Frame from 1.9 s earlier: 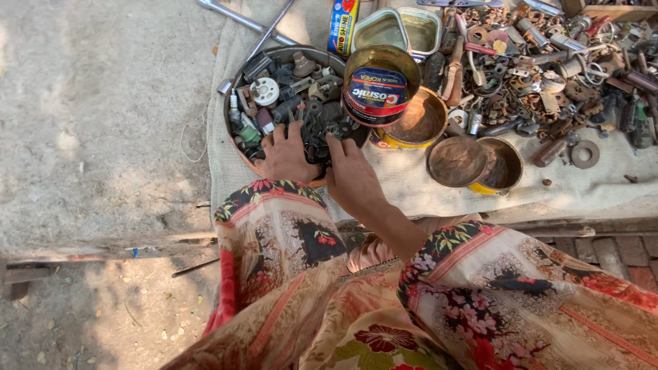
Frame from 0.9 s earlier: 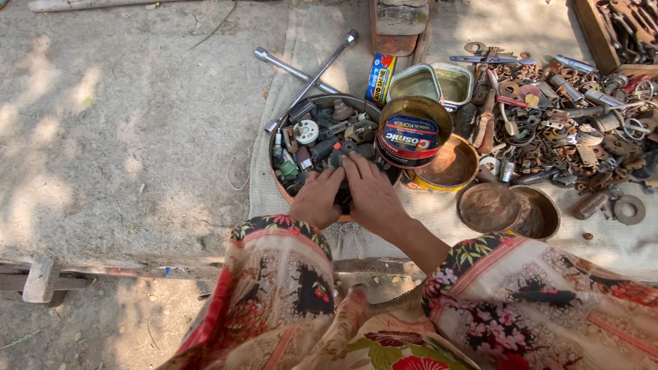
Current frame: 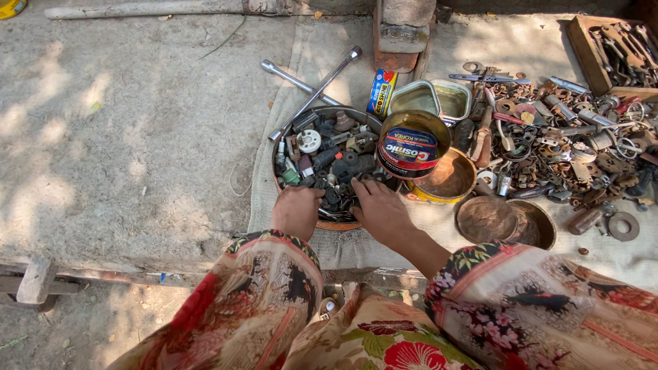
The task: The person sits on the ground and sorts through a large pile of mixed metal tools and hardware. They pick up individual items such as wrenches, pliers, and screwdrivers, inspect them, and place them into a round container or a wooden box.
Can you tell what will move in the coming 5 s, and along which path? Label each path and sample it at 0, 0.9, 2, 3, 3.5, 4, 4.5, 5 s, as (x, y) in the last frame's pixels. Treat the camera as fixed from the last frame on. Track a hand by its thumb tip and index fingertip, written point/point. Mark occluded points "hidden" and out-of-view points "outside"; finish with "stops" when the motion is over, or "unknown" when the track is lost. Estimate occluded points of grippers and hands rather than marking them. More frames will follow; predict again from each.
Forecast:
green-handled screwdriver: outside outside outside outside (469, 143) (356, 175) (353, 179) (350, 185)
dark-handled screwdriver: hidden hidden (576, 160) (654, 109) (433, 112) (335, 161) (339, 170) (339, 170)
red and blue Cosmic tin: (412, 145) (412, 145) (412, 145) (412, 145) (412, 145) (412, 145) (410, 131) (386, 137)
left hand: (319, 201)/(322, 195) (466, 201)/(469, 194) (573, 196)/(550, 183) (587, 131)/(571, 113) (407, 129)/(385, 117) (331, 167)/(312, 152) (384, 121)/(375, 104) (481, 129)/(481, 117)
right hand: (353, 210)/(355, 178) (493, 213)/(488, 203) (638, 189)/outside (637, 147)/(618, 140) (442, 170)/(428, 165) (339, 173)/(344, 169) (389, 146)/(385, 142) (494, 155)/(486, 160)

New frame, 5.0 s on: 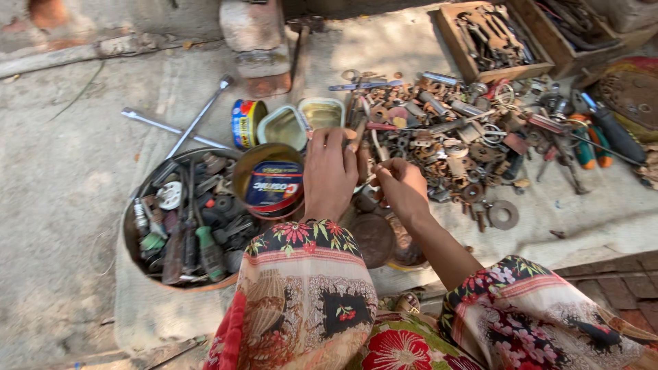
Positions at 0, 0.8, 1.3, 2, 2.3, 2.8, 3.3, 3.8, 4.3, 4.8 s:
long screwdriver with translucent red handle: (560, 129) (560, 129) (542, 122) hidden hidden hidden hidden (521, 112) (528, 115) (487, 101)
slim rusty metal tool: (569, 166) (554, 158) (557, 158) (530, 90) (542, 29) (547, 10) hidden hidden hidden hidden
left hand: (348, 149)/(346, 135) (531, 150)/(539, 137) (533, 121)/(519, 110) (497, 70)/(493, 78) (528, 48)/(527, 50) (530, 28)/(537, 20) (511, 59)/(510, 54) (508, 126)/(505, 120) (525, 122)/(507, 134) (510, 97)/(502, 101)
right hand: (379, 168)/(376, 173) (551, 174)/(557, 169) (541, 153)/(540, 161) (533, 97)/(517, 100) (544, 45)/(534, 54) (550, 12)/(554, 7) (561, 56)/(556, 52) (558, 139)/(569, 136) (544, 150)/(544, 149) (567, 136)/(601, 109)

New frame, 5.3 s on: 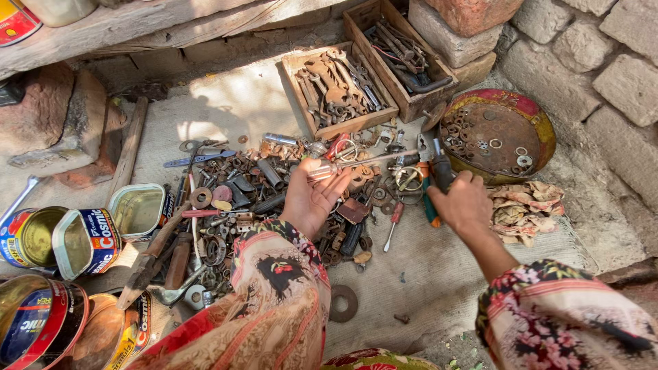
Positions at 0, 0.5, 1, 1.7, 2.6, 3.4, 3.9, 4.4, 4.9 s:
long screwdriver with translucent red handle: (339, 168) (352, 167) (327, 170) outside outside outside stops
orange and green pliers: (429, 187) (425, 179) (387, 185) outside outside outside stops
black and yellow handled tool: (442, 173) (435, 174) (402, 218) outside outside (31, 365) stops
brown-handled screwdriver: (179, 259) (179, 259) (179, 259) (179, 259) (179, 259) (179, 259) (179, 259) (184, 224) outside
large rusty pliers: (150, 259) (150, 259) (150, 259) (150, 259) (150, 259) (150, 259) (178, 233) (179, 226) (56, 305)
pink and white toothbrush: (195, 226) (195, 226) (195, 226) (195, 226) (195, 226) (195, 226) (199, 203) (205, 195) (151, 207)
blue toothbrush: (200, 158) (200, 158) (200, 158) (200, 158) (200, 158) (200, 158) (200, 158) (200, 158) (141, 131)
left hand: (317, 159)/(329, 164) (320, 160)/(342, 163) (309, 177)/(319, 164) outside outside (204, 271)/(173, 243) (224, 255)/(179, 231) (220, 237)/(192, 231) (99, 238)/(114, 225)
right hand: (429, 192)/(462, 185) (419, 211)/(448, 183) (387, 183)/(383, 183) outside outside (217, 250)/(230, 236) (217, 243)/(230, 238) (226, 220)/(230, 225) (172, 207)/(179, 212)

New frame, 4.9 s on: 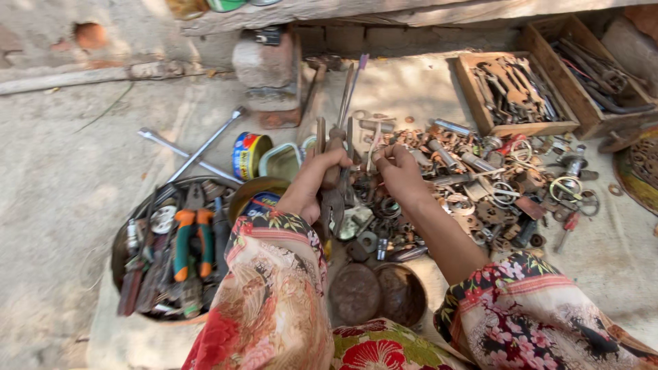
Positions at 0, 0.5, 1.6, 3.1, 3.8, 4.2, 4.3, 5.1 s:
brown-handled screwdriver: (335, 149) (119, 219) (153, 211) (128, 233) (102, 236) (154, 262) (155, 264) hidden
large rusty pliers: (333, 195) (168, 251) (192, 236) (167, 226) (188, 220) (203, 244) (203, 243) (205, 231)
pink and white toothbrush: (373, 147) (209, 217) (186, 211) (184, 209) hidden hidden hidden (183, 225)
blue toothbrush: (355, 87) (342, 100) stops
dark gray rubber grip: hidden hidden (188, 209) (187, 224) (207, 211) (200, 235) (196, 229) (179, 215)
left hand: (344, 158)/(343, 153) (160, 199)/(168, 193) (177, 212)/(160, 207) (156, 240)/(151, 249) (116, 240)/(129, 249) (149, 244)/(145, 258) (161, 250)/(144, 251) (191, 232)/(164, 227)
right hand: (376, 154)/(376, 160) (216, 218)/(224, 220) (180, 225)/(194, 227) (180, 257)/(208, 233) (183, 221)/(187, 222) (185, 263)/(200, 257) (183, 262)/(205, 250) (193, 258)/(199, 242)

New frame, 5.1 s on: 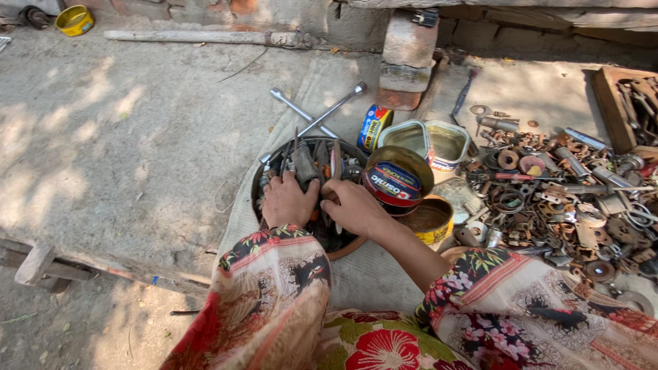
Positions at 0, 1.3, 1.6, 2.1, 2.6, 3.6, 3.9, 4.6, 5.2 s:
large rusty pliers: (329, 185) hidden hidden (318, 195) stops
pink and white toothbrush: (337, 170) (324, 214) stops
red and blue Cosmic tin: (397, 181) (420, 176) (415, 178) (399, 175) (419, 160) (437, 156) stops
round yellow tin with rusty inside: (426, 221) (426, 221) (426, 221) (400, 208) (424, 188) (448, 169) stops
dark gray rubber grip: (305, 166) hidden hidden (350, 173) stops
left hand: (316, 183)/(291, 174) (346, 198)/(345, 164) (343, 194)/(343, 164) (378, 175)/(364, 171) (393, 176)/(378, 163) (475, 173)/(477, 147) (462, 172)/(470, 155) (490, 153)/(466, 144) (479, 165)/(491, 173)
right hand: (323, 204)/(326, 193) (355, 168)/(363, 143) (348, 178)/(356, 156) (415, 180)/(444, 187) (441, 190)/(460, 183) (524, 165)/(520, 159) (512, 168)/(511, 158) (540, 152)/(538, 160) (532, 163)/(514, 172)

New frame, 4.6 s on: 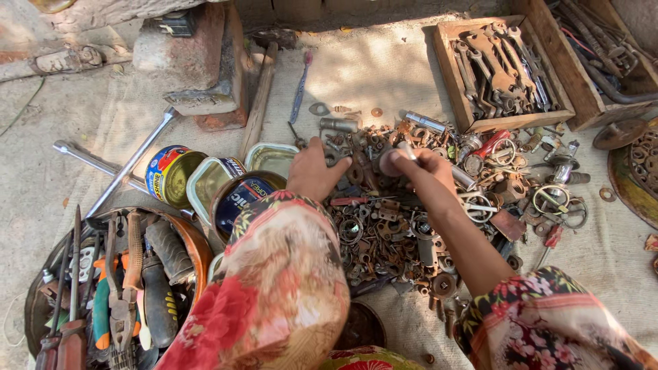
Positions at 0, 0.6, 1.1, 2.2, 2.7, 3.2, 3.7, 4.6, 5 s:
amber-handled screwdriver: (362, 164) hidden hidden (363, 166) (359, 158) (334, 105) (307, 157) (368, 175) (282, 200)
small metal wrench: hidden (341, 202) (327, 222) (344, 171) (340, 171) (325, 139) (320, 202) (378, 215) (296, 243)
dark cylindrical part: hidden hidden hidden (410, 185) (427, 203) (408, 195) (421, 187) (438, 193) (349, 213)
left hand: (348, 162)/(322, 152) (338, 181)/(353, 188) (332, 194)/(334, 208) (383, 201)/(366, 202) (384, 199)/(365, 194) (355, 127)/(335, 128) (316, 156)/(321, 168) (389, 173)/(387, 186) (299, 192)/(302, 201)
right hand: (394, 156)/(398, 162) (358, 205)/(355, 206) (356, 194)/(353, 186) (426, 179)/(410, 190) (432, 174)/(421, 199) (404, 206)/(406, 192) (430, 179)/(433, 172) (441, 211)/(449, 182) (343, 234)/(363, 197)

